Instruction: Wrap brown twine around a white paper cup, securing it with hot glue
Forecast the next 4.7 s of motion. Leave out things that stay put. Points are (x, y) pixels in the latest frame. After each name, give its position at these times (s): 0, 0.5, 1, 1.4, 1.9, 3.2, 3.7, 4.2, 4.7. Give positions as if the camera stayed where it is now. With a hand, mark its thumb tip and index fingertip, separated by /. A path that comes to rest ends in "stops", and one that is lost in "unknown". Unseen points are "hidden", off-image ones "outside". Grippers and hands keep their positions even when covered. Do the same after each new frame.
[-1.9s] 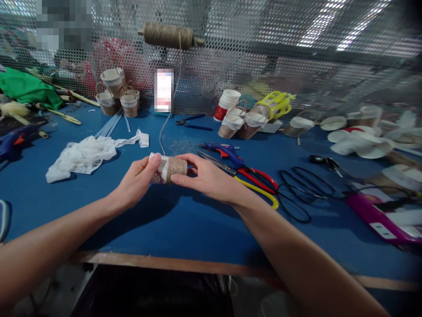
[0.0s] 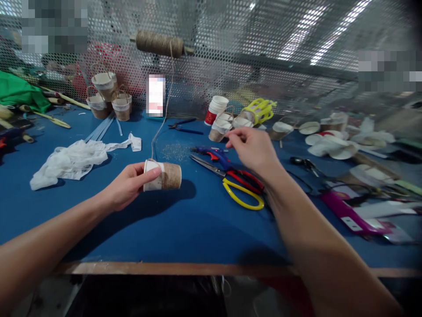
blue hot glue gun: (215, 155) (216, 144) (214, 160) (209, 171) (204, 175) (203, 178) (202, 178) (203, 172) (204, 177)
left hand: (163, 169)/(167, 170) (160, 176)/(165, 167) (162, 179)/(169, 171) (162, 177)/(169, 169) stops
right hand: (227, 142)/(221, 144) (217, 155)/(219, 151) (200, 174)/(203, 178) (199, 183)/(211, 195) (197, 183)/(202, 188) (197, 184)/(199, 190) (197, 185)/(200, 191) (197, 181)/(197, 183) (200, 184)/(200, 190)

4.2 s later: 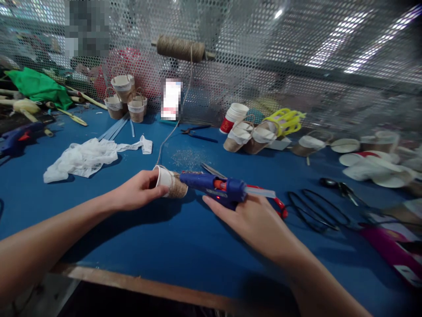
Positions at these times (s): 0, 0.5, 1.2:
left hand: (173, 190)/(178, 186) (173, 186)/(183, 178) (173, 187)/(181, 181)
right hand: (208, 194)/(208, 196) (212, 199)/(211, 205) (212, 201)/(210, 205)

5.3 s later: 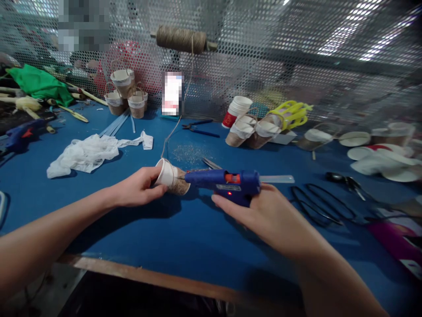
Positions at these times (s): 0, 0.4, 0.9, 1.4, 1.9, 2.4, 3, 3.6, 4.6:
white paper cup partly wrapped in twine: (173, 178) (172, 174) (173, 178) (181, 192) (175, 192) (179, 202) (183, 204) (174, 177) (170, 171)
blue hot glue gun: (227, 182) (238, 140) (222, 156) hidden hidden hidden (227, 160) stops
brown twine strand: (173, 130) (173, 130) (173, 130) (176, 137) (205, 126) (195, 132) (182, 140) (172, 121) (172, 121)
left hand: (168, 188)/(179, 182) (167, 184)/(174, 182) (168, 190)/(174, 187) (173, 203)/(181, 201) (176, 192)/(180, 188) (179, 201)/(188, 199) (179, 210)/(188, 205) (171, 173)/(178, 170) (172, 173)/(175, 163)
right hand: (215, 194)/(224, 205) (229, 151)/(236, 160) (215, 151)/(216, 156) (184, 155)/(184, 158) (203, 151)/(206, 148) (194, 153)/(197, 153) (184, 164)/(187, 164) (197, 152)/(197, 157) (178, 181)/(183, 159)

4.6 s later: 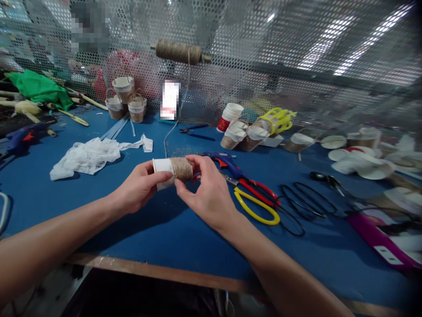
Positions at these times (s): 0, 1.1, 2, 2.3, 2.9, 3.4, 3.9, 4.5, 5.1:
white paper cup partly wrapped in twine: (173, 171) (174, 169) (171, 166) (171, 168) (170, 168) (169, 167) (168, 166) (168, 163) (171, 167)
left hand: (174, 173)/(177, 164) (177, 175)/(178, 164) (173, 173)/(176, 163) (173, 174)/(177, 164) (170, 173)/(175, 166) (169, 171)/(173, 167) (168, 171)/(172, 168) (166, 172)/(172, 166) (168, 179)/(173, 176)
right hand: (179, 180)/(184, 159) (180, 179)/(187, 159) (186, 168)/(191, 171) (185, 170)/(190, 173) (184, 171)/(189, 174) (183, 172)/(189, 175) (183, 173)/(189, 175) (182, 173)/(188, 175) (188, 165)/(189, 170)

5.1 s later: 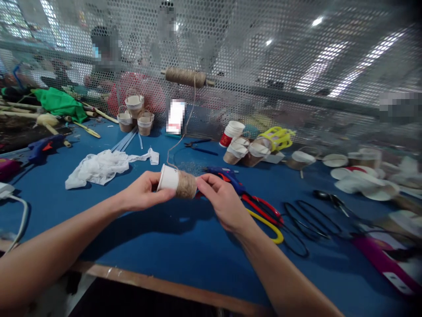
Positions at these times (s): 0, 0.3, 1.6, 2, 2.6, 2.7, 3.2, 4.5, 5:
white paper cup partly wrapped in twine: (177, 182) (174, 183) (179, 190) stops
blue hot glue gun: (228, 177) (228, 177) (224, 173) (229, 176) (220, 198) (220, 198) (220, 199) stops
left hand: (175, 194)/(179, 191) (175, 178)/(179, 182) (176, 202)/(182, 196) (178, 200)/(181, 196) (179, 198)/(184, 186) (178, 199)/(184, 186) (178, 199)/(184, 186) (177, 201)/(184, 191) (178, 201)/(186, 189)
right hand: (193, 181)/(194, 186) (188, 187)/(193, 191) (228, 175)/(230, 180) (219, 186)/(224, 192) (210, 207)/(218, 216) (210, 206)/(217, 215) (212, 206)/(215, 212) (215, 209)/(218, 219) (215, 210)/(217, 217)

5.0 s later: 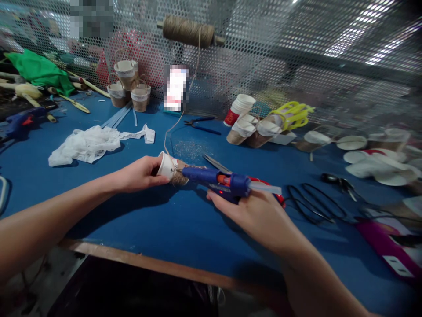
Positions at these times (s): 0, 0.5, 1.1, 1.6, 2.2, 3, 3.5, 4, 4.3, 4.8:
blue hot glue gun: (220, 180) (223, 178) (225, 177) (226, 175) (225, 175) (223, 181) (224, 180) (225, 181) (227, 175) (228, 175)
left hand: (172, 181)/(182, 169) (170, 183)/(177, 176) (169, 183)/(175, 178) stops

